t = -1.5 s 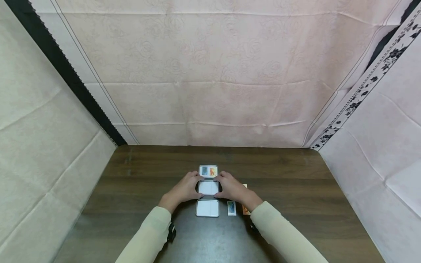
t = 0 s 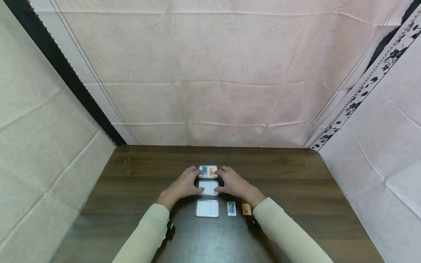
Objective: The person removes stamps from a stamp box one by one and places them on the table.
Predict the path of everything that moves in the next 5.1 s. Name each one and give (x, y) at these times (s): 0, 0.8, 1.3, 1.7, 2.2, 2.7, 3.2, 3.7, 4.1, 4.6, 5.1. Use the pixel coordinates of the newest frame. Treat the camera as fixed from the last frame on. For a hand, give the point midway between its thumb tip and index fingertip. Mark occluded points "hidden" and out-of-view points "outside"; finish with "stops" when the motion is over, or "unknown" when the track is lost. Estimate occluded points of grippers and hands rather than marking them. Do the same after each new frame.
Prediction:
left hand: (202, 181) (202, 170) stops
right hand: (213, 182) (213, 171) stops

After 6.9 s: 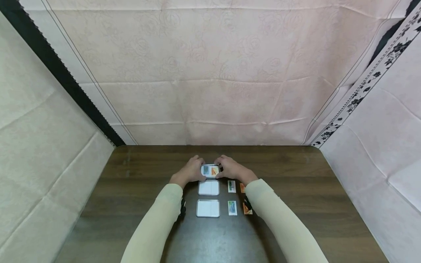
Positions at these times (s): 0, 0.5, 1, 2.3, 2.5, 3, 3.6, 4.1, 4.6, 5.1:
clear plastic box lid: (210, 170) (211, 170) (216, 168) (254, 167) (258, 168) (263, 171) stops
right hand: (213, 171) (215, 171) (220, 169) (257, 168) (262, 169) (267, 171) (267, 173) (267, 172) (265, 168) (252, 166)

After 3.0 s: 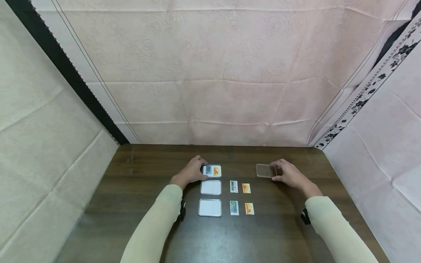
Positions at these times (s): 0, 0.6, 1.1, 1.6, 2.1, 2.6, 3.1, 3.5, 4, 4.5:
right hand: (269, 172) (270, 173) (270, 173) (267, 169) (254, 166) (237, 166) (223, 169) (218, 169) stops

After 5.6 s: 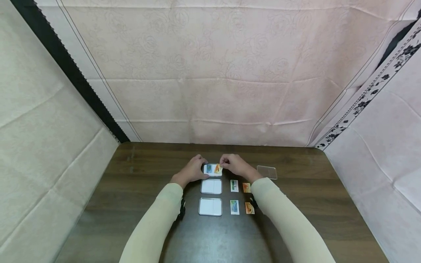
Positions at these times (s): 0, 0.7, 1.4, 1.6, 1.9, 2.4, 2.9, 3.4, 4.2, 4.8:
orange postage stamp: (218, 169) (230, 167) (244, 170) (246, 171) stops
right hand: (219, 165) (231, 163) (244, 166) (245, 167) (246, 167) (245, 168) (246, 168) (241, 166) (223, 164) (213, 167)

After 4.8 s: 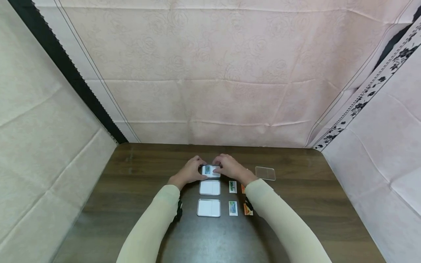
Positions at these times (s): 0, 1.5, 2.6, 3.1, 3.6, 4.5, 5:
blue postage stamp: (208, 170) (208, 170) (208, 170) (209, 169) (213, 167) (232, 168) (233, 171)
right hand: (212, 168) (208, 170) (208, 167) (209, 166) (213, 163) (232, 164) (233, 166)

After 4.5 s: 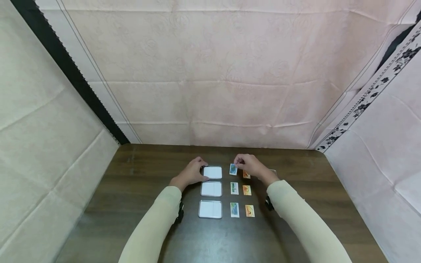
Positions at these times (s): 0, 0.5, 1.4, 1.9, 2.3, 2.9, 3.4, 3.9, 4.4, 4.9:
left hand: (208, 172) (208, 172) (207, 172) (207, 172) (207, 172) (217, 165) (230, 165) (245, 169) (254, 173) (257, 175)
right hand: (234, 165) (235, 167) (235, 169) (236, 167) (239, 166) (245, 165) (255, 167) (265, 170) (270, 175) (270, 175)

